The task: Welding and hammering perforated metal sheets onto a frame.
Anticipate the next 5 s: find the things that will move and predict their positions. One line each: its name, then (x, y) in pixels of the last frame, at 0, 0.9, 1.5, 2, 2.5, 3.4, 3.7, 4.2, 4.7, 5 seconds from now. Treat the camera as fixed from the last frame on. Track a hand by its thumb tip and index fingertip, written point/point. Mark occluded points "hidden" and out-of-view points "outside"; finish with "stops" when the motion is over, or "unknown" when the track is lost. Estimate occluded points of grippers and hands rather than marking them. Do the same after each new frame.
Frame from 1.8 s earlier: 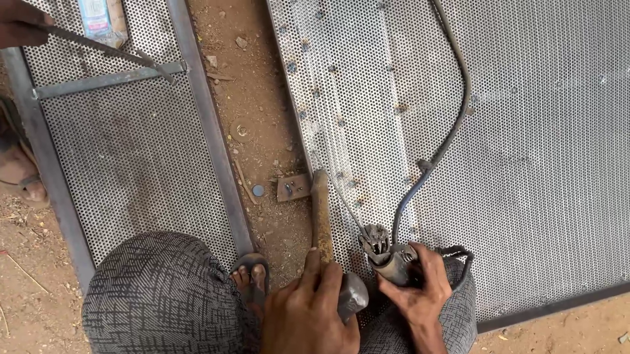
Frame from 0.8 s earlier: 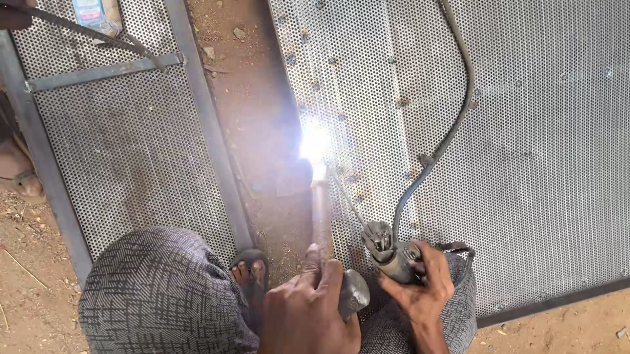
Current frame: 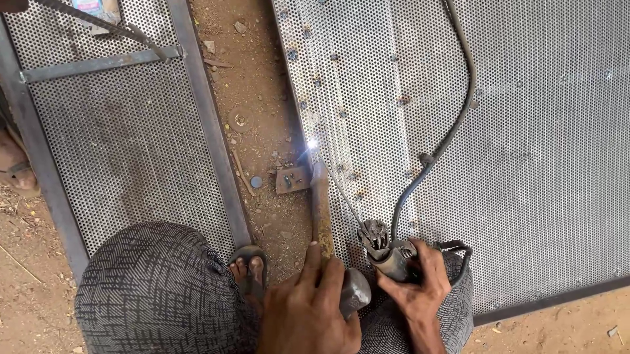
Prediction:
hammer with wooden handle: (325, 241) (326, 239) (327, 241) (324, 237) (322, 236) (336, 247) (354, 245) (390, 204) (416, 194) (416, 197)
welding electrode holder with rod and cable: (387, 256) (386, 255) (423, 254) (454, 252) (456, 254) (448, 274) (498, 317) (523, 320) (552, 336) outside
left hand: (348, 305)/(333, 252) (353, 304)/(336, 263) (347, 293)/(336, 254) (340, 292)/(333, 246) (341, 286)/(332, 244) (367, 312)/(365, 274) (377, 319)/(368, 274) (397, 266)/(398, 168) (413, 220)/(411, 196) (406, 211)/(405, 199)
right hand: (376, 269)/(413, 239) (375, 268)/(412, 237) (407, 260)/(451, 240) (428, 254)/(479, 242) (433, 254)/(482, 244) (423, 278)/(472, 264) (467, 315)/(518, 310) (494, 316)/(545, 319) (521, 329)/(570, 336) (532, 336)/(577, 337)

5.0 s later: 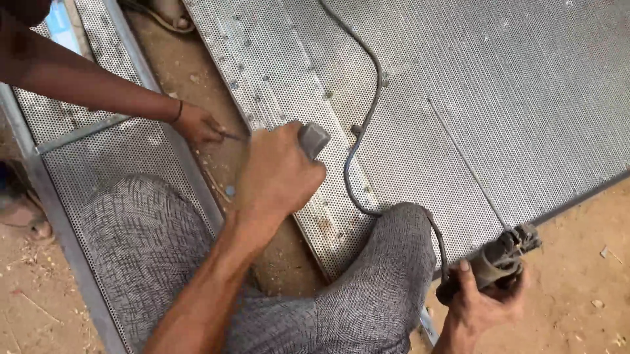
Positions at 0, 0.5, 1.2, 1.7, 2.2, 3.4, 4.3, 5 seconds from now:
hammer with wooden handle: (309, 144) (313, 84) (294, 127) (288, 155) (295, 151) (294, 149) (295, 153) (301, 152)
welding electrode holder with rod and cable: (494, 264) (489, 246) (407, 179) (381, 190) (373, 189) (368, 189) (393, 184) (399, 177)
left hand: (303, 156)/(304, 148) (308, 105)/(303, 104) (300, 146)/(297, 128) (293, 182)/(284, 167) (306, 181)/(291, 159) (307, 178)/(296, 164) (306, 180)/(295, 164) (314, 185)/(299, 165)
right hand: (466, 251)/(509, 244) (462, 238)/(507, 231) (393, 189)/(432, 172) (369, 196)/(401, 170) (361, 196)/(395, 172) (357, 198)/(386, 173) (376, 191)/(412, 173) (386, 183)/(421, 169)

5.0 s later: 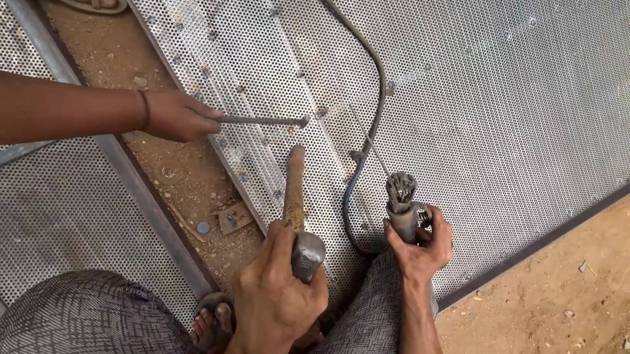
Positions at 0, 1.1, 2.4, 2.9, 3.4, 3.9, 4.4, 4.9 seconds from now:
hammer with wooden handle: (294, 216) (359, 183) (369, 186) (368, 187) (365, 183) (323, 226) (319, 229) (298, 237)
welding electrode holder with rod and cable: (403, 213) (419, 212) (410, 205) (410, 205) (447, 216) (467, 241) (463, 237) (442, 235)
left hand: (313, 258)/(292, 235) (384, 220)/(378, 201) (399, 227)/(390, 193) (398, 228)/(389, 195) (392, 222)/(384, 207) (343, 269)/(336, 242) (341, 278)/(334, 249) (332, 282)/(318, 260)
right hand: (388, 221)/(427, 205) (405, 218)/(446, 205) (399, 218)/(430, 203) (399, 219)/(429, 205) (415, 222)/(459, 210) (443, 242)/(484, 240) (439, 239)/(484, 237) (423, 241)/(468, 231)

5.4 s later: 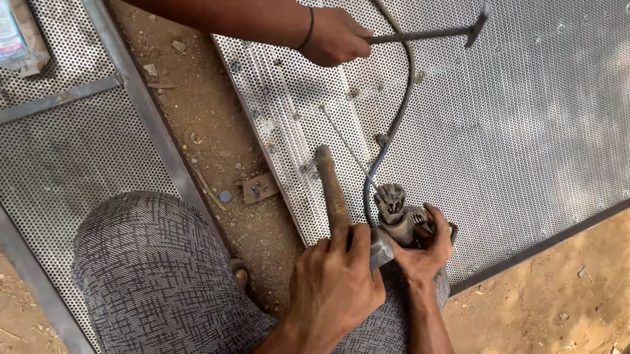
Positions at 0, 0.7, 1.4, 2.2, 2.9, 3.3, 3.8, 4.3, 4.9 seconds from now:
hammer with wooden handle: (338, 211) (312, 220) (310, 219) (307, 220) (308, 220) (309, 219) (395, 190) (394, 182) (395, 179)
welding electrode holder with rod and cable: (398, 221) (371, 220) (366, 217) (360, 218) (362, 216) (429, 213) (448, 208) (433, 201) (429, 195)
left hand: (365, 260)/(356, 238) (353, 269)/(343, 240) (356, 271)/(343, 237) (350, 274)/(337, 241) (353, 270)/(340, 241) (347, 271)/(338, 246) (413, 237)/(404, 223) (416, 230)/(412, 211) (427, 226)/(415, 213)
right hand: (381, 234)/(426, 207) (367, 229)/(395, 202) (357, 229)/(388, 199) (353, 228)/(382, 199) (354, 225)/(383, 196) (398, 222)/(440, 200) (427, 215)/(470, 203) (414, 208)/(458, 195) (409, 203)/(451, 188)

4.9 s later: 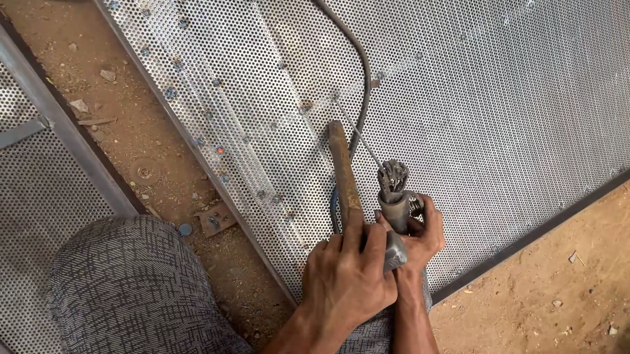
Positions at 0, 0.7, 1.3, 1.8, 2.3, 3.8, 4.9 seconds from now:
hammer with wooden handle: (349, 199) (350, 200) (350, 200) (348, 205) (344, 297) (428, 167) (388, 120)
welding electrode holder with rod and cable: (396, 202) (396, 203) (397, 202) (482, 241) (530, 311) hidden hidden
left hand: (386, 247)/(373, 234) (382, 251)/(370, 233) (384, 249)/(370, 229) (372, 253)/(369, 236) (358, 353)/(354, 331) outside/(199, 315) (256, 331)/(252, 295)
right hand: (377, 212)/(417, 192) (377, 212)/(417, 193) (378, 211)/(419, 192) (453, 238)/(490, 230) (505, 296)/(547, 307) (422, 163)/(427, 155) (380, 116)/(383, 112)

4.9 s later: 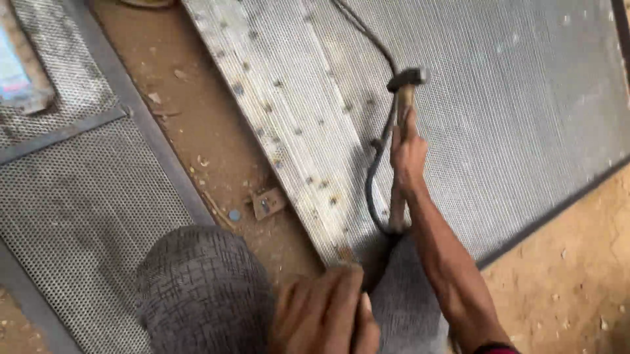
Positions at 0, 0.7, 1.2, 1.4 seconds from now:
hammer with wooden handle: (404, 138) (332, 158) (331, 158) (332, 152)
left hand: (356, 302)/(346, 274) (382, 301)/(376, 278) (409, 314)/(381, 275) (408, 318)/(388, 276)
right hand: (398, 134)/(399, 130) (331, 158)/(339, 128) (318, 163)/(316, 134) (331, 165)/(319, 135)

